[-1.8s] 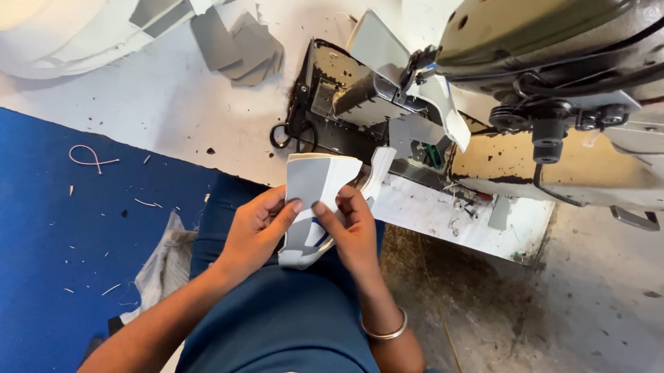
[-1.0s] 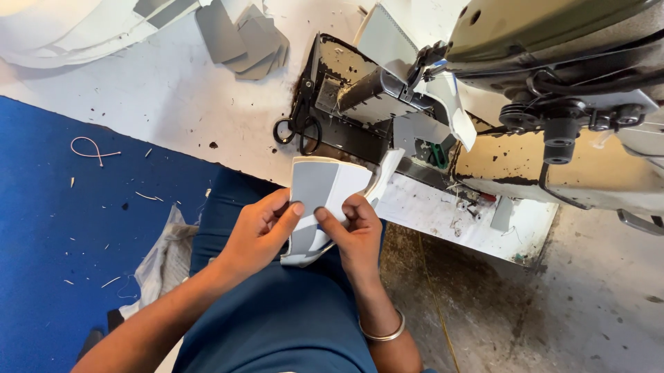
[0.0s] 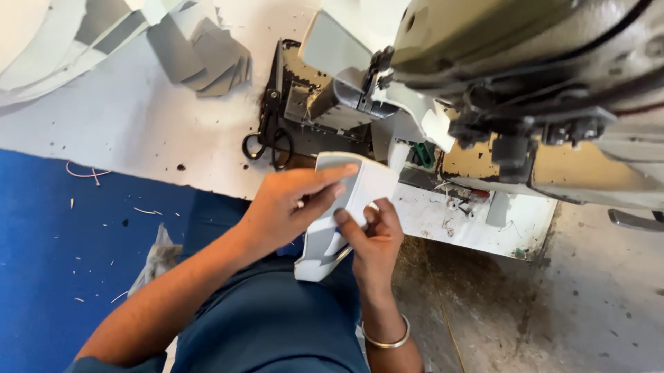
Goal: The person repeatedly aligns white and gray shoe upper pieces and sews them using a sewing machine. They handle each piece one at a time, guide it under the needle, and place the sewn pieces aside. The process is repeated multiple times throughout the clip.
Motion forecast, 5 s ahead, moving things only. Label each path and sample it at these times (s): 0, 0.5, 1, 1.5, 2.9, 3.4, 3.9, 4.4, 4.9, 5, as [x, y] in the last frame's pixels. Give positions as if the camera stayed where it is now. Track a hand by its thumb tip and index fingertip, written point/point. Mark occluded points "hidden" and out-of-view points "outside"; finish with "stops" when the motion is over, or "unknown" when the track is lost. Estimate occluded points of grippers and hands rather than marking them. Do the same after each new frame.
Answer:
black scissors: [271, 112] [271, 112] [271, 112] [271, 112] [278, 120] [300, 159] [301, 117] [281, 110] [266, 121] [266, 121]
white and gray shoe upper: [379, 67] [379, 67] [379, 67] [379, 67] [292, 13] outside outside outside stops
white and gray shoe upper: [342, 212] [346, 159] [352, 140] [355, 135] [378, 66] stops
gray patch: [334, 176] [343, 113] [349, 89] [356, 77] [344, 48] stops
left hand: [337, 195]/[350, 168] [346, 125]/[363, 98] [345, 119]/[358, 85] [353, 92]/[374, 48] [267, 9]/[265, 17] outside outside [199, 18]/outside [163, 66]/[165, 43] [160, 67]/[158, 53]
right hand: [342, 216]/[358, 190] [345, 162]/[365, 148] [359, 141]/[394, 120] [372, 132]/[391, 109] [283, 150]/[300, 142] [285, 169]/[297, 182] [291, 119]/[284, 119] [268, 132]/[288, 133] [245, 226]/[255, 213] [248, 233]/[257, 222]

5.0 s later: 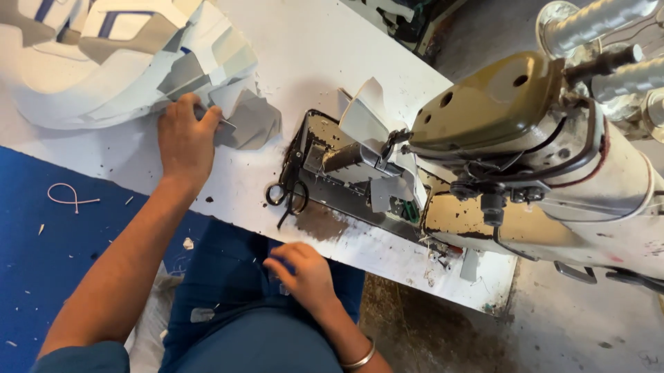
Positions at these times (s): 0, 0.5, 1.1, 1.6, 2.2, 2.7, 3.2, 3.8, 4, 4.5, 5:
white and gray shoe upper: hidden hidden [35, 14] [282, 251] [304, 252] [307, 259] [309, 260] [327, 269] [344, 263] [362, 210] [360, 194]
gray patch: [213, 114] [285, 238] [309, 268] [314, 258] [320, 246] [296, 233] [293, 238] [315, 250] [332, 238] [363, 171] [363, 152]
left hand: [213, 124]/[214, 114] [262, 237]/[265, 229] [49, 23]/outside [213, 244]/[213, 231] [279, 248]/[286, 233] [274, 259]/[289, 241] [282, 259]/[294, 248] [317, 264]/[331, 244] [334, 252]/[350, 232] [372, 179]/[384, 161] [362, 178]/[374, 154]
right hand: [267, 266]/[275, 256] [286, 252]/[286, 243] [307, 278]/[307, 271] [371, 264]/[372, 259] [327, 260]/[328, 250] [305, 251]/[308, 236] [300, 260]/[310, 243] [314, 279]/[328, 265] [331, 273]/[344, 265] [367, 202]/[377, 180] [367, 196]/[392, 183]

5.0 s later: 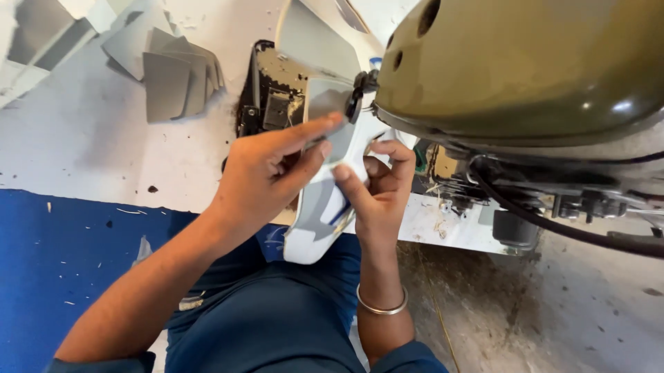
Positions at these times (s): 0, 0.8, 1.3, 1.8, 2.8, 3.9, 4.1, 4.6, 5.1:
black scissors: [250, 112] [250, 112] [250, 112] [259, 136] [288, 140] [262, 123] stops
white and gray shoe upper: [332, 36] [332, 36] [332, 36] [263, 14] outside [38, 50] stops
white and gray shoe upper: [330, 174] [362, 135] [365, 103] [367, 84] stops
white and gray shoe upper: hidden hidden hidden hidden hidden outside outside outside [286, 246]
gray patch: [327, 112] [325, 93] [327, 79] [331, 66] stops
gray patch: hidden hidden hidden hidden hidden [310, 227] [324, 251] [345, 240] [358, 233]
left hand: [323, 158]/[336, 120] [345, 139]/[355, 95] [355, 114]/[354, 68] outside outside [51, 46]/outside outside outside [221, 251]/[222, 231]
right hand: [342, 174]/[377, 150] [393, 146]/[406, 131] [429, 126]/[441, 108] [243, 178]/[260, 178] [260, 148]/[271, 164] [319, 226]/[316, 214] [330, 251]/[326, 247] [353, 248]/[346, 245] [364, 243]/[368, 239]

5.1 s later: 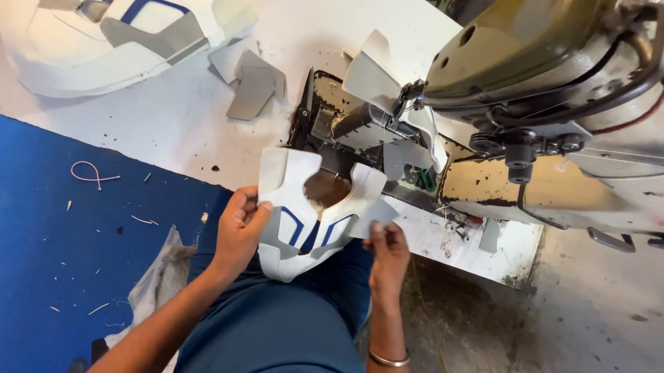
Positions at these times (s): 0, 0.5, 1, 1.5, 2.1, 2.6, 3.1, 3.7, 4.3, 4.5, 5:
white and gray shoe upper: [314, 218] [311, 222] [309, 219] [315, 226] [319, 245] [355, 222] [369, 175] [374, 153] [397, 145] [403, 124] [399, 88]
gray patch: [373, 219] [304, 197] [299, 197] [302, 207] [304, 230] [348, 198] [369, 136] [375, 112] [388, 98] [374, 100] [381, 86]
left hand: [267, 205]/[269, 192] [279, 218]/[294, 197] [285, 214]/[295, 203] [287, 225]/[299, 212] [305, 226]/[309, 201] [355, 207]/[372, 181] [385, 134]/[399, 112] [386, 118]/[396, 93] [409, 101]/[423, 72] [405, 114]/[410, 77] [405, 96]/[408, 54]
right hand: [378, 227]/[381, 226] [313, 209]/[315, 196] [304, 209]/[326, 193] [311, 229]/[315, 215] [314, 255]/[321, 240] [356, 225]/[365, 208] [384, 158]/[390, 144] [392, 156]/[409, 140] [424, 132]/[431, 121] [432, 130]/[437, 109] [437, 140]/[450, 130]

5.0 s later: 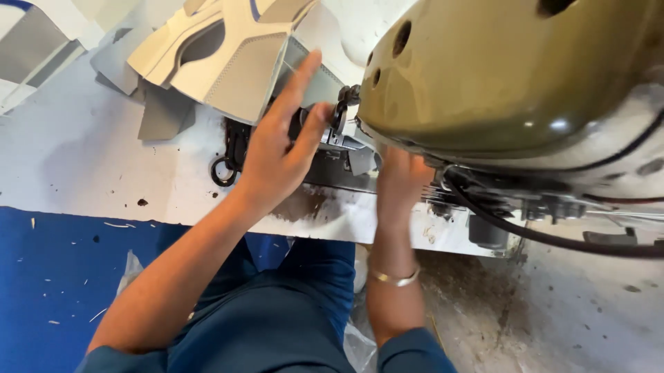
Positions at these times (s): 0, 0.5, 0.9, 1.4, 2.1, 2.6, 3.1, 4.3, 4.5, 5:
black scissors: [232, 150] [253, 151] [280, 192] [276, 90] [258, 132] [249, 143] stops
white and gray shoe upper: [223, 52] [254, 31] outside outside [40, 40] stops
white and gray shoe upper: [332, 83] [345, 86] stops
white and gray shoe upper: hidden hidden hidden hidden hidden hidden outside [259, 257] [256, 260] [250, 262]
gray patch: [309, 81] [311, 65] stops
gray patch: hidden hidden hidden hidden [164, 86] [256, 192] [296, 247] [238, 238] [238, 236] [226, 245]
left hand: [324, 111]/[314, 55] [200, 27]/outside [251, 26]/[265, 3] [233, 57]/[226, 6] [165, 107]/[123, 68] [200, 195]/[195, 181] outside [215, 261]/[230, 234] [217, 263]/[236, 237] [218, 268]/[234, 249]
right hand: [393, 138]/[409, 123] [246, 172]/[272, 159] [264, 211]/[274, 212] [264, 146]/[267, 146] [248, 173]/[270, 168] [250, 202]/[255, 193] [299, 249]/[301, 243] [255, 254]/[256, 236] [249, 253]/[253, 237] [243, 261]/[265, 230]

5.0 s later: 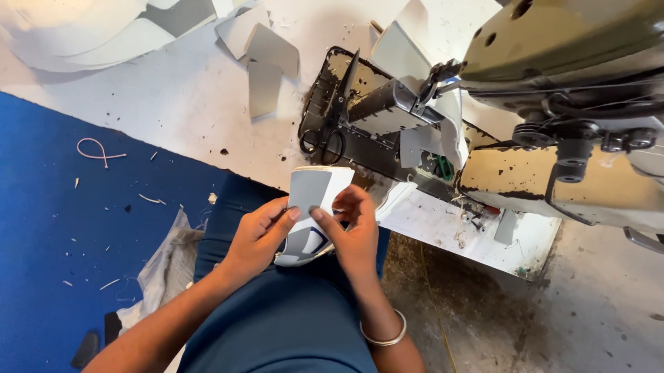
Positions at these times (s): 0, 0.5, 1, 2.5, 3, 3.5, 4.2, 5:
black scissors: [335, 112] [335, 112] [335, 112] [335, 112] [335, 112] [345, 110] [358, 107] [372, 112]
white and gray shoe upper: [423, 73] [423, 73] [423, 73] [423, 73] [423, 73] [423, 73] [373, 6] outside
white and gray shoe upper: [322, 214] [325, 226] [347, 241] [422, 115] [453, 107] [441, 83] [460, 59] [460, 59]
gray patch: [308, 193] [309, 210] [334, 220] [433, 70] [447, 59] [413, 67] [445, 43] [445, 43]
left hand: [296, 213]/[306, 202] [309, 208]/[307, 179] [327, 227]/[335, 202] [423, 95]/[435, 69] [444, 84]/[462, 56] [437, 90]/[438, 53] outside [402, 8]/outside
right hand: [317, 211]/[339, 188] [317, 235]/[329, 223] [334, 249]/[348, 237] [419, 134]/[445, 116] [455, 117]/[466, 101] [465, 127]/[480, 108] [339, 135]/[360, 130] [343, 138]/[357, 140]

